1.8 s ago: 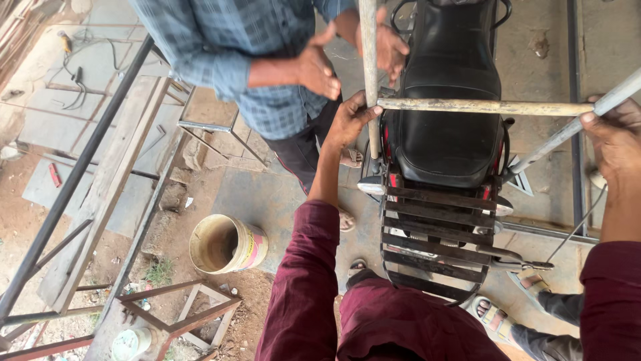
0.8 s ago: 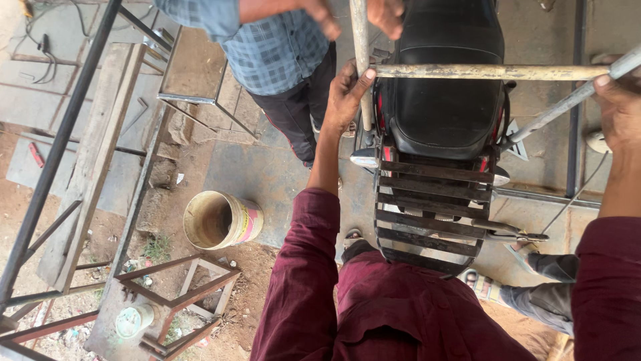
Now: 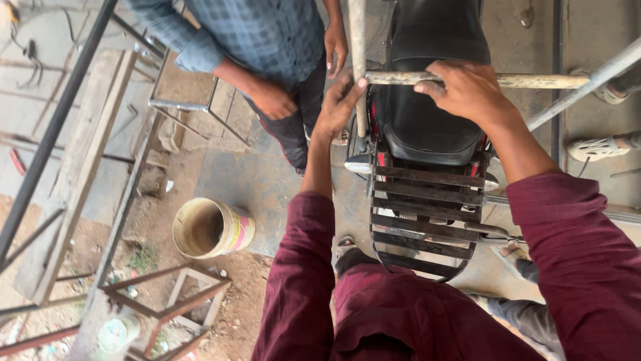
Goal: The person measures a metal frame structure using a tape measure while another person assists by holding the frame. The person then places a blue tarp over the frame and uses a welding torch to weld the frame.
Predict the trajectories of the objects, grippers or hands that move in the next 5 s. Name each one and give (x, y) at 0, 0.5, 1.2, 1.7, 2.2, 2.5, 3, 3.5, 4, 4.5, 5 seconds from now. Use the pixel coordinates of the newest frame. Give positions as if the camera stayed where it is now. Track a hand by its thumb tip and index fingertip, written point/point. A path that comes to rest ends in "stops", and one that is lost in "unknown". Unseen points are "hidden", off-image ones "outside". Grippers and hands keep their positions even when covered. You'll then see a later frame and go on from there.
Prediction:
short yellowish metal pipe: (476, 79) (465, 78) (466, 77) (477, 81) (477, 85) (476, 90) (467, 95) (471, 91) (473, 94) (436, 122) (506, 156)
left hand: (364, 83)/(363, 74) (360, 83)/(360, 75) (360, 81)/(362, 72) (363, 92)/(366, 83) (366, 90)/(372, 80) (366, 95)/(373, 87) (364, 96)/(370, 90) (365, 98)/(371, 94) (364, 96)/(371, 93) (362, 89)/(371, 82) (424, 178)/(430, 146)
right hand: (415, 89)/(430, 75) (412, 87)/(428, 73) (413, 87)/(429, 71) (425, 92)/(434, 77) (421, 96)/(434, 80) (426, 108)/(434, 91) (422, 108)/(428, 97) (428, 104)/(433, 90) (433, 113)/(437, 97) (438, 130)/(436, 111) (482, 150)/(504, 143)

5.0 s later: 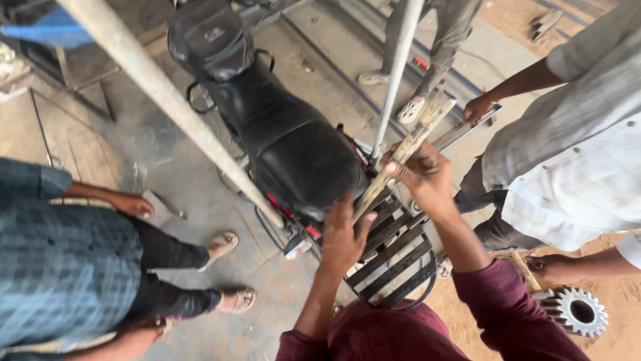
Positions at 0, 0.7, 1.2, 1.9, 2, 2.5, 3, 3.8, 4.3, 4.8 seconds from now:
short yellowish metal pipe: (403, 154) (416, 145) (413, 134) (416, 135) (423, 129) (438, 140) (433, 131) (421, 96) (422, 95) hidden
left hand: (371, 214)/(352, 190) (397, 193)/(382, 181) (398, 183)/(383, 171) (400, 177)/(392, 173) (405, 168)/(403, 174) (421, 179)/(426, 179) (397, 188)/(404, 163) (379, 130)/(391, 124) (383, 122)/(395, 118) (331, 200)/(340, 191)
right hand: (388, 166)/(394, 149) (455, 96)/(437, 93) (446, 85)/(426, 86) (459, 86)/(433, 87) (446, 89)/(431, 89) (469, 71)/(455, 71) (482, 66)/(470, 72) (474, 41)/(445, 42) (486, 34)/(455, 31) unknown

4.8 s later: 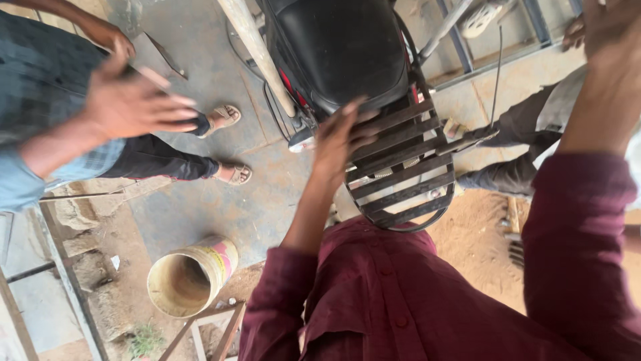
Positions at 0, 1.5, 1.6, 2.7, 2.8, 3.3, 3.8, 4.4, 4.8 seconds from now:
left hand: (350, 108)/(361, 100) (348, 159)/(357, 166) (346, 162)/(353, 164) outside outside outside outside outside outside

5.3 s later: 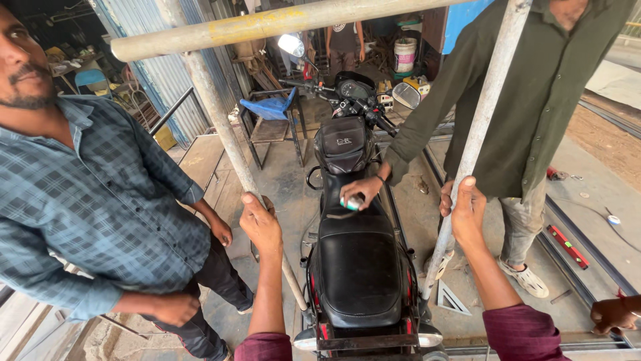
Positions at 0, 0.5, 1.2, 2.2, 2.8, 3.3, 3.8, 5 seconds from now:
white and green tape measure: (353, 203) (353, 203) (353, 203) (351, 323) (369, 341) (344, 335) (330, 356) (316, 194)
left hand: (244, 195)/(270, 207) (252, 187)/(266, 198) (259, 180)/(279, 190) (339, 316)/(338, 304) (383, 360)/(358, 314) (369, 339)/(327, 320) (346, 357)/(333, 343) (299, 165)/(292, 166)
right hand: (472, 179)/(446, 192) (479, 181)/(450, 196) (464, 239)/(479, 229) (360, 334)/(365, 314) (386, 337)/(373, 330) (375, 334)/(367, 340) (355, 351)/(355, 357) (374, 293)/(371, 302)

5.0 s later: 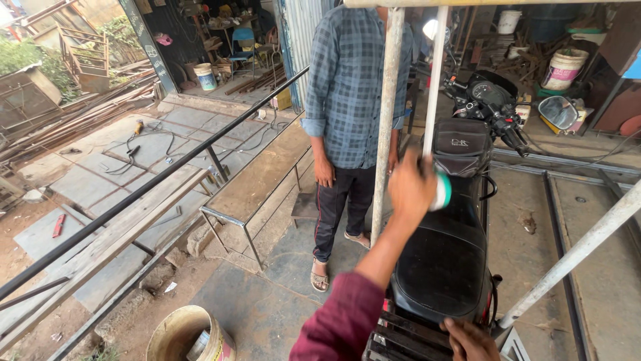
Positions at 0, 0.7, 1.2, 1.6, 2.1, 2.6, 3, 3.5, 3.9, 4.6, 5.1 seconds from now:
white and green tape measure: (438, 191) (442, 161) (411, 241) (394, 280) (404, 277) (405, 288) (405, 289) (409, 291) (412, 293) stops
left hand: (427, 160)/(420, 159) (423, 127)/(417, 125) (400, 217)/(393, 218) (384, 267)/(379, 267) (391, 266)/(384, 272) (391, 274)/(390, 273) (392, 280)/(392, 278) (383, 288)/(386, 277) (390, 290)/(385, 272) (390, 290)/(388, 274) (393, 293)/(390, 279)
right hand: (451, 320)/(444, 328) (449, 335)/(445, 346) (477, 357)/outside outside outside outside (424, 299)/(419, 292) (392, 266)/(393, 261) stops

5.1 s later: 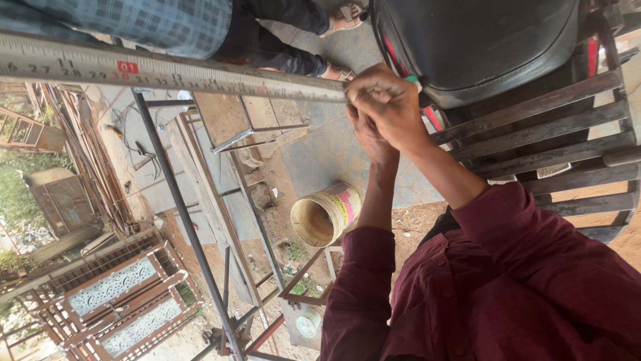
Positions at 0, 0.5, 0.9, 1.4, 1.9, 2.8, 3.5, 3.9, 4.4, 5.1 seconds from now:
white and green tape measure: (412, 84) (412, 96) (412, 106) (541, 149) (545, 145) hidden hidden hidden (555, 97) hidden
left hand: (389, 99)/(373, 86) (389, 98)/(376, 89) (392, 105)/(390, 109) (546, 94)/(564, 92) (559, 64)/(585, 77) (544, 108)/(526, 109) (459, 132)/(446, 135) (513, 80)/(500, 91) outside/(621, 1) outside
right hand: (352, 90)/(351, 91) (358, 85)/(356, 83) (458, 106)/(454, 100) (566, 23)/outside (500, 14)/outside (590, 18)/(624, 21) (560, 7)/(582, 20) outside unknown

